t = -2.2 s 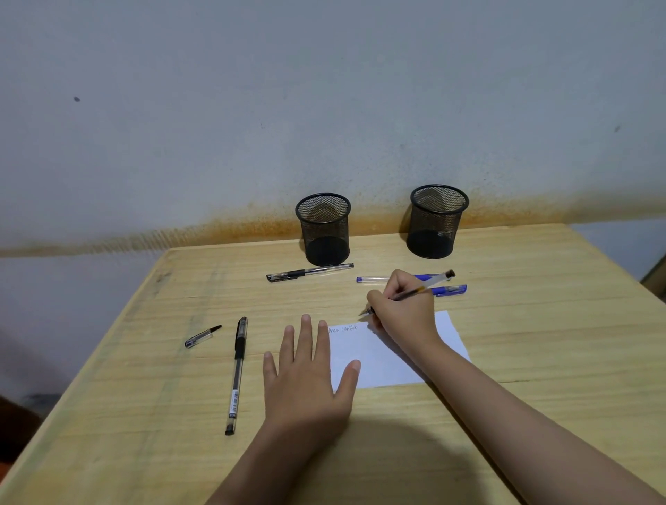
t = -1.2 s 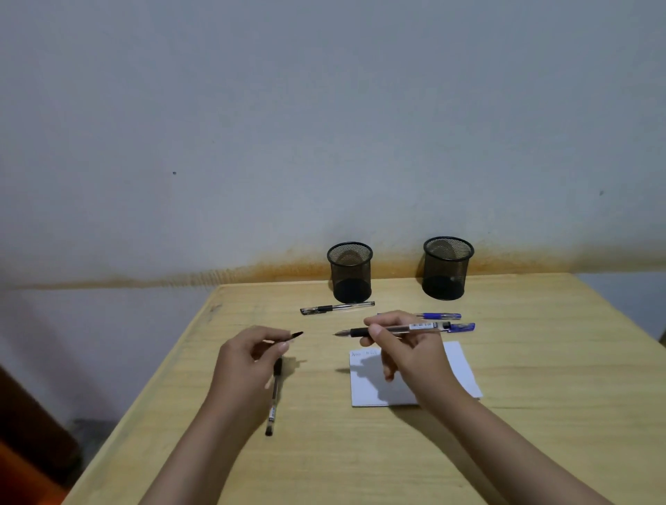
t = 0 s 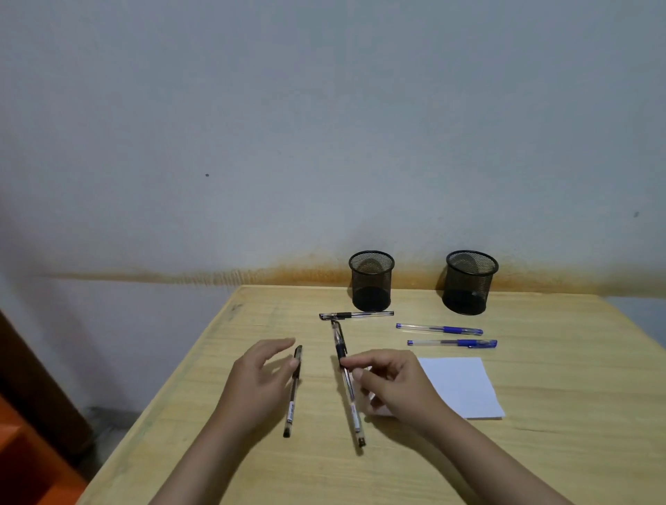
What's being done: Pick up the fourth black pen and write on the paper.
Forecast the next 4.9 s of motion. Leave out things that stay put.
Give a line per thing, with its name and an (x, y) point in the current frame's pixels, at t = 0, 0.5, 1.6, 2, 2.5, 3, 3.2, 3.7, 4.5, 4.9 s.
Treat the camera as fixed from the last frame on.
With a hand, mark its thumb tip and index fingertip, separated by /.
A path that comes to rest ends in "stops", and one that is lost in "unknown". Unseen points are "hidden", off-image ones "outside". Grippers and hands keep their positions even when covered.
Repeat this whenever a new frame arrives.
black gel pen: (348, 382) (313, 386) stops
black gel pen: (357, 314) (357, 314) (334, 317) (378, 353) (407, 332) (401, 316) (440, 294) (427, 301) (445, 347) (440, 344)
clear pen cap with black clip: (337, 332) (314, 347) (306, 353) stops
clear pen cap with black clip: (329, 315) (329, 315) (305, 320) (347, 356) (369, 333) (378, 342) (363, 347) (255, 371) stops
left hand: (297, 357)/(300, 338) (278, 375)/(270, 348) (275, 368)/(263, 339) (351, 364)/(355, 345) (353, 332)/(362, 331) (378, 347)/(380, 343) (361, 353)/(363, 357) (254, 371)/(254, 372) (418, 410)/(397, 367) (408, 402)/(396, 366)
right hand: (355, 373)/(339, 363) (306, 378)/(305, 371) (332, 320)/(325, 314) (376, 351)/(364, 346) (387, 368)/(393, 369) (386, 319)/(388, 338) (415, 290)/(416, 299) (407, 302)/(401, 312) (413, 345)/(418, 348) (408, 338)/(417, 347)

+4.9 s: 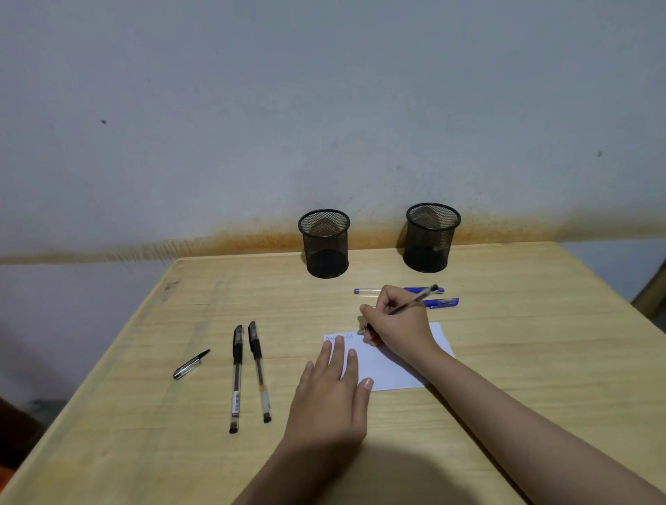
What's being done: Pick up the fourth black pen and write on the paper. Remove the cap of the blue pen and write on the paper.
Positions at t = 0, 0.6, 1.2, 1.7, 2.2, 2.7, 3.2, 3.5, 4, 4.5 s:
black gel pen: (401, 309) (397, 309) (401, 309) (401, 309) (404, 308) (414, 306) (408, 306) (386, 334) (356, 359) (362, 366)
clear pen cap with black clip: (189, 365) (189, 365) (189, 365) (189, 365) (189, 365) (189, 365) (187, 364) (192, 359) (274, 337) (294, 347)
left hand: (366, 379)/(353, 337) (364, 378)/(356, 336) (364, 377)/(356, 336) (365, 374)/(354, 335) (365, 375)/(355, 335) (366, 376)/(354, 338) (191, 370)/(183, 344) (193, 362)/(194, 361) (268, 348)/(276, 331) (286, 350)/(304, 341)
right hand: (366, 306)/(376, 315) (367, 313)/(375, 320) (370, 310)/(380, 318) (370, 308)/(380, 318) (374, 308)/(384, 317) (377, 293)/(389, 308) (370, 292)/(368, 294) (358, 323)/(350, 317) (329, 343)/(327, 340) (330, 356)/(329, 354)

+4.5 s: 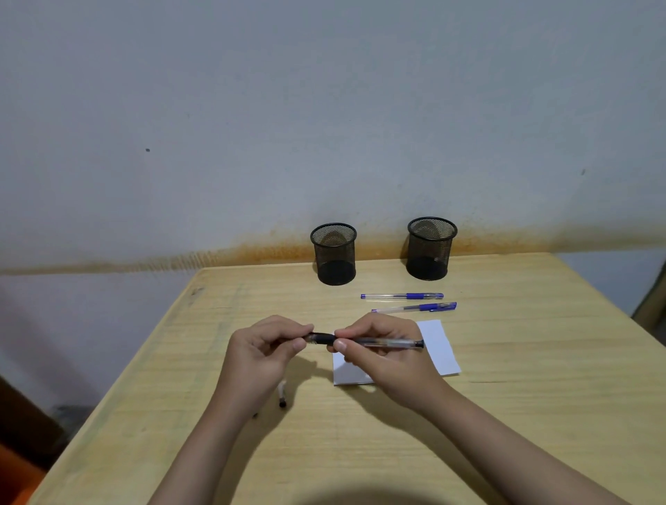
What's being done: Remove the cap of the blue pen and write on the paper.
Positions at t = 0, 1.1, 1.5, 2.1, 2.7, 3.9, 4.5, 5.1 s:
black gel pen: (362, 342) (289, 362) (301, 353) stops
blue gel pen: (414, 308) (414, 308) (414, 308) (398, 272) (391, 290) (414, 310) (418, 305) (412, 307)
clear pen cap with black clip: (307, 337) (295, 328) (304, 327) stops
clear pen cap with blue clip: (445, 306) (445, 306) (421, 305) (376, 304) (366, 318) (344, 323) stops
left hand: (300, 340)/(315, 330) (237, 356)/(224, 336) (236, 358)/(223, 337) (258, 340)/(248, 319) (375, 315)/(376, 313) (386, 367)/(378, 333) (387, 370)/(382, 339) (384, 370)/(382, 342)
right hand: (338, 343)/(336, 340) (288, 356)/(281, 348) (388, 298)/(381, 294) (386, 281)/(390, 281) (397, 270)/(395, 286) (374, 310)/(379, 314) (377, 309)/(390, 313) (376, 313)/(391, 317)

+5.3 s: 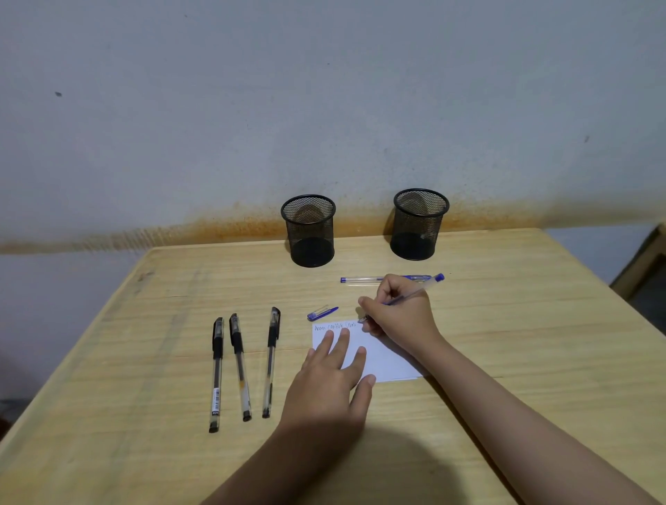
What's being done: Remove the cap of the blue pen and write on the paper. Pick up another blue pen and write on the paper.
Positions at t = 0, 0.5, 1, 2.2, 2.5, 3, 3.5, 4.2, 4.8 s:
blue gel pen: (403, 298) (401, 299) (404, 298) (407, 298) (409, 297) (410, 287) (398, 282) (455, 311) (477, 348)
clear pen cap with blue clip: (322, 313) (322, 313) (322, 313) (322, 313) (322, 313) (328, 312) (348, 294) (398, 287) (456, 308)
left hand: (370, 372)/(366, 334) (369, 372)/(365, 334) (369, 371)/(365, 333) (372, 372)/(366, 334) (375, 370)/(368, 335) (325, 301)/(320, 288) (346, 292)/(355, 291) (386, 290)/(404, 274) (397, 372)/(395, 338)
right hand: (363, 298)/(377, 304) (366, 305)/(379, 309) (370, 303)/(381, 308) (377, 300)/(387, 306) (380, 299)/(389, 307) (369, 278)/(376, 287) (377, 275)/(377, 282) (437, 302)/(417, 292) (460, 330)/(463, 329)

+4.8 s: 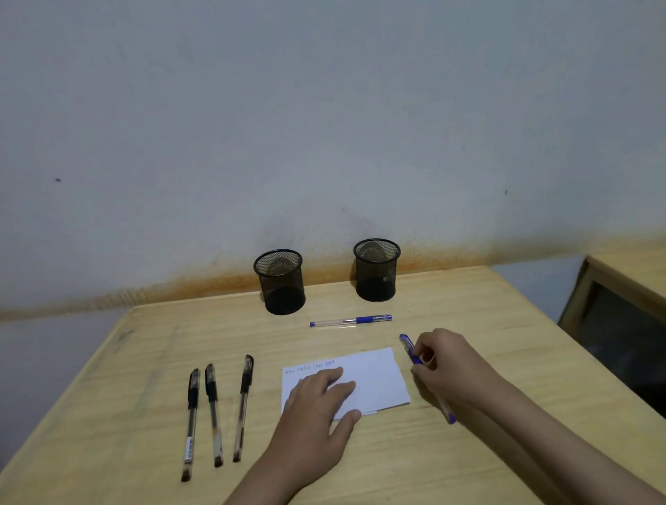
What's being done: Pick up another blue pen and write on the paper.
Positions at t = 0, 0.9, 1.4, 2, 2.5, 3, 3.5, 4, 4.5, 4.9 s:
blue gel pen: (352, 321) (371, 327) (354, 340) (364, 325) (401, 310) (385, 326) (380, 334) stops
clear pen cap with blue clip: (382, 318) (334, 352) (326, 375) (341, 352) (303, 335) (305, 344) stops
left hand: (357, 407)/(356, 375) (351, 389)/(334, 362) (332, 378)/(332, 376) (348, 352)/(350, 360) (301, 335)/(302, 331) (341, 381)/(339, 362) (351, 407)/(350, 369) (350, 402)/(350, 369) stops
right hand: (415, 363)/(417, 362) (340, 338)/(345, 341) (332, 347)/(333, 358) (354, 315)/(347, 335) (376, 300)/(376, 313) (355, 321)/(359, 330) (346, 336)/(355, 342) stops

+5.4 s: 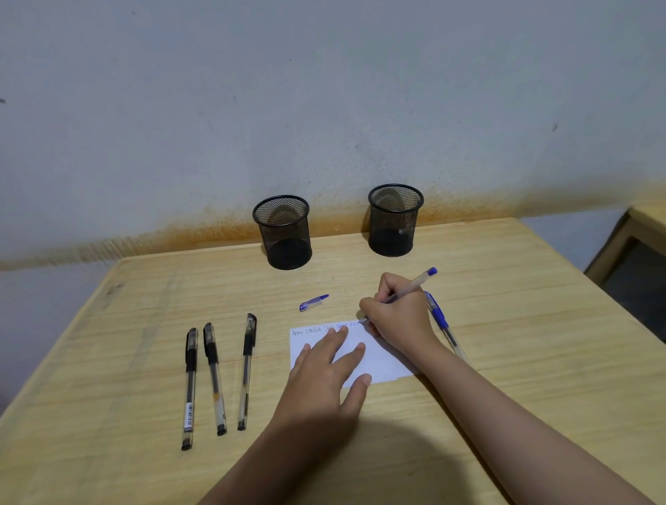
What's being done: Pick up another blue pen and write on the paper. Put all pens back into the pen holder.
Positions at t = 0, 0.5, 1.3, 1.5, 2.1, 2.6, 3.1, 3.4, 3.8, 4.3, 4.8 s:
black gel pen: (189, 388) (189, 388) (189, 388) (189, 388) (189, 388) (189, 388) (189, 388) (189, 388) (199, 377) (209, 363) (219, 350)
black gel pen: (215, 378) (215, 378) (215, 378) (215, 378) (215, 378) (215, 378) (215, 378) (215, 378) (215, 378) (215, 378) (223, 349)
black gel pen: (247, 372) (247, 372) (247, 372) (247, 372) (247, 372) (247, 372) (247, 372) (247, 372) (247, 372) (247, 372) (239, 339)
blue gel pen: (398, 295) (402, 295) (405, 294) (403, 294) (410, 292) (406, 293) (383, 290) (388, 299) (420, 297) (454, 326) (450, 319)
clear pen cap with black clip: (208, 334) (208, 334) (208, 334) (208, 334) (208, 334) (208, 334) (208, 334) (208, 334) (208, 334) (208, 334) (232, 327)
clear pen cap with blue clip: (313, 303) (313, 303) (313, 303) (313, 303) (313, 303) (315, 301) (332, 288) (336, 293) (387, 267) (435, 292) (422, 288)
left hand: (366, 366)/(365, 329) (367, 367)/(365, 330) (367, 367)/(365, 330) (367, 367)/(365, 330) (370, 369)/(366, 331) (316, 300)/(313, 297) (334, 290)/(342, 282) (329, 294)/(343, 289) (266, 306)/(242, 272) (262, 334)/(204, 334) (237, 336)/(230, 340)
right hand: (365, 300)/(378, 306) (372, 300)/(383, 307) (371, 298)/(382, 305) (370, 297)/(382, 306) (379, 297)/(391, 305) (364, 281)/(374, 284) (361, 286)/(360, 285) (350, 296)/(349, 292) (421, 308)/(391, 288) (437, 317)/(440, 322) (431, 318)/(439, 316)

